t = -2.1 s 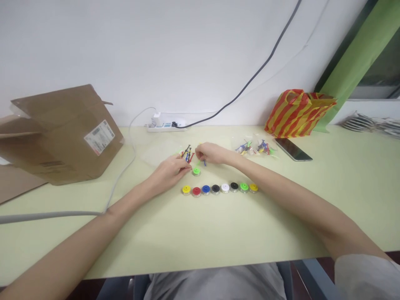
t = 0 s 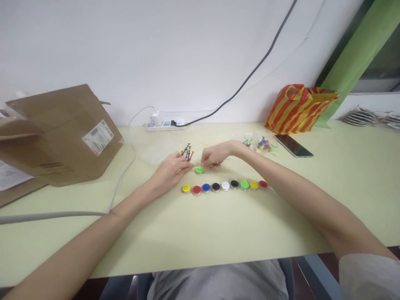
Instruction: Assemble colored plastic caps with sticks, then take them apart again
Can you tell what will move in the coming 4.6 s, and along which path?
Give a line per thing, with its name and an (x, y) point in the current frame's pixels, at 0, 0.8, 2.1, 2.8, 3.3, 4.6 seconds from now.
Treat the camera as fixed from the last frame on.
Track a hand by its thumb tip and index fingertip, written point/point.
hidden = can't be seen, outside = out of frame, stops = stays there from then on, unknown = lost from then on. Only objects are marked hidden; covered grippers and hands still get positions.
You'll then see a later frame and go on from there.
green plastic cap: (199, 170) (199, 170) (199, 170) (222, 162) stops
green plastic stick: (198, 165) (197, 167) (198, 167) (221, 158) (225, 159) (224, 160)
left hand: (191, 167)/(196, 171) (192, 169)/(195, 173) (190, 169)/(193, 174) (187, 162)/(195, 159) (186, 163)/(194, 163) (185, 166)/(191, 166)
right hand: (205, 169)/(213, 168) (207, 171)/(211, 170) (202, 168)/(202, 171) (224, 163)/(228, 161) (229, 160)/(233, 158) (218, 149)/(216, 150)

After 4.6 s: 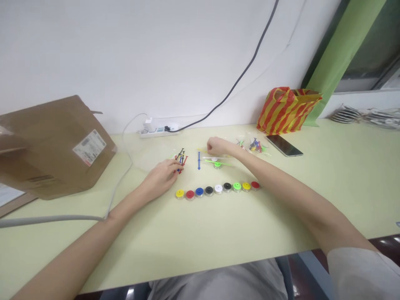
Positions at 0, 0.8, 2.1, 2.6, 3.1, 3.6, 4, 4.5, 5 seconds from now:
yellow plastic cap: (180, 194) (178, 178) (188, 178) stops
yellow plastic stick: hidden hidden (180, 164) (184, 172) (186, 175) (182, 173) (187, 158) (212, 153) (214, 157)
left hand: (178, 172)/(185, 171) (183, 182)/(182, 181) (180, 166)/(178, 175) (185, 171)/(181, 181) (187, 177)/(183, 183) (184, 173)/(185, 178) (173, 158)/(176, 159) (176, 165)/(182, 162) (185, 177)/(187, 178)
right hand: (212, 153)/(210, 154) (209, 153)/(206, 153) (189, 163)/(192, 168) (195, 177)/(200, 173) (198, 179)/(200, 178) (189, 179)/(190, 178) (195, 159)/(200, 159) (215, 155)/(215, 155) (203, 155)/(201, 155)

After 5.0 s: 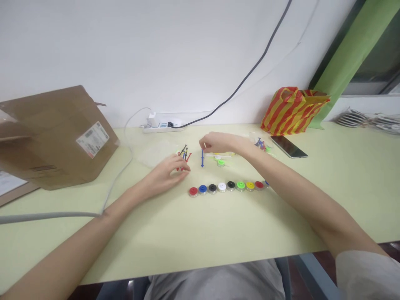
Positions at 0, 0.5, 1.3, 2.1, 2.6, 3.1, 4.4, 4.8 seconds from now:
red plastic cap: (193, 192) (188, 175) (190, 173) stops
red plastic stick: (189, 157) (189, 157) hidden (185, 159) (189, 168) stops
left hand: (189, 173)/(191, 175) (192, 178)/(189, 178) (192, 174)/(191, 174) (182, 159)/(179, 168) (188, 168)/(183, 175) (187, 171)/(184, 175) (186, 164)/(183, 171) (188, 166)/(181, 175)
right hand: (207, 152)/(205, 152) (204, 153)/(198, 153) (189, 162)/(191, 164) (188, 159)/(190, 161) (194, 172)/(197, 172) (195, 172)/(196, 174) (195, 168)/(193, 170) (195, 169)/(197, 172)

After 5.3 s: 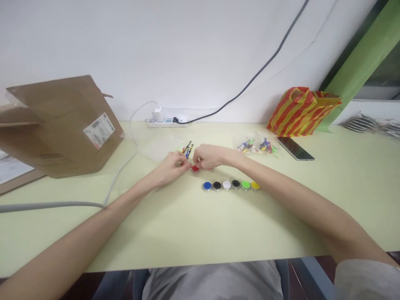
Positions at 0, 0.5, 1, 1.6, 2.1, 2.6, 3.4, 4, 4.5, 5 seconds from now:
red plastic stick: (193, 165) (193, 167) (192, 165) (190, 164) (211, 133) (218, 144) hidden hidden hidden (210, 153)
blue plastic cap: (207, 186) (207, 186) (207, 186) (207, 186) (207, 186) (207, 186) (195, 169) (189, 174) (189, 174) (185, 180)
blue plastic stick: (210, 151) (210, 151) (210, 151) (210, 151) (210, 151) (210, 151) (203, 157) (187, 170) (164, 187) (170, 186)
left hand: (192, 165)/(187, 173) (190, 166)/(186, 172) (190, 164)/(188, 171) (178, 148)/(177, 144) (181, 152)/(181, 146) (186, 159)/(190, 153) (198, 171)/(199, 171) (185, 154)/(182, 163) (179, 174)/(170, 184) (182, 177)/(173, 187)
right hand: (206, 167)/(203, 172) (198, 169)/(200, 172) (195, 169)/(199, 170) (194, 168)/(197, 171) (215, 136)/(218, 139) (219, 145)/(219, 143) (206, 155)/(202, 158) (189, 154)/(188, 157) (184, 177)/(193, 179) (187, 179)/(194, 181)

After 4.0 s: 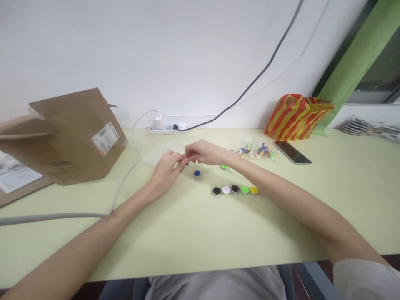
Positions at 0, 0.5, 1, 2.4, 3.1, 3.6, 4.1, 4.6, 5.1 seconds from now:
blue plastic cap: (197, 173) (197, 173) (187, 184) (215, 148) hidden hidden (214, 156) stops
blue plastic stick: (189, 174) (167, 193) (172, 191) (211, 149) hidden hidden (213, 156) stops
black plastic cap: (216, 191) (216, 191) (216, 191) (216, 191) (193, 195) (186, 187) stops
black plastic stick: hidden hidden hidden (179, 161) (179, 161) (179, 161) (182, 168) (184, 172) (176, 174)
left hand: (187, 159)/(184, 168) (182, 178)/(173, 189) (185, 181)/(176, 191) (172, 174)/(177, 165) (190, 196)/(196, 198) (174, 171)/(179, 173) (171, 171)/(175, 171) (174, 173)/(181, 172) (181, 174)/(181, 173)
right hand: (191, 159)/(190, 162) (187, 181)/(195, 183) (189, 183)/(196, 186) (217, 147)/(215, 149) (202, 158)/(195, 154) (196, 159)/(184, 159) (190, 169)/(184, 172) (195, 166)/(189, 167) (185, 163)/(181, 166)

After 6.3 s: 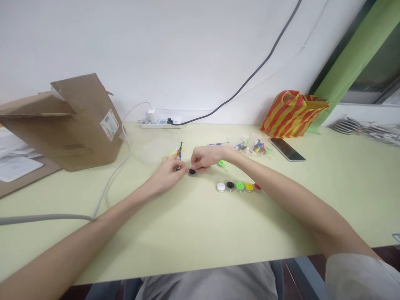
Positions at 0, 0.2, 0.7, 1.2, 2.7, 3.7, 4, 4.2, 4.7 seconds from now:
black plastic cap: (192, 172) (192, 172) (191, 172) (192, 172) (191, 172) (195, 161) (218, 164) (218, 167) (216, 169)
black plastic stick: (189, 168) (190, 168) (189, 168) (189, 167) (190, 170) (190, 163) (216, 163) (217, 166) (217, 167)
left hand: (190, 167)/(182, 177) (191, 168)/(186, 178) (188, 170)/(188, 176) (189, 167)/(189, 175) (189, 170)/(177, 178) (182, 158)/(182, 163) (181, 159)/(182, 163) (181, 159)/(181, 163) (162, 151)/(164, 148)
right hand: (196, 170)/(202, 172) (198, 170)/(201, 175) (194, 171)/(193, 172) (193, 170)/(195, 171) (195, 171)/(199, 174) (198, 167)/(195, 164) (216, 172)/(218, 165) (214, 176)/(219, 168) (224, 148)/(215, 151)

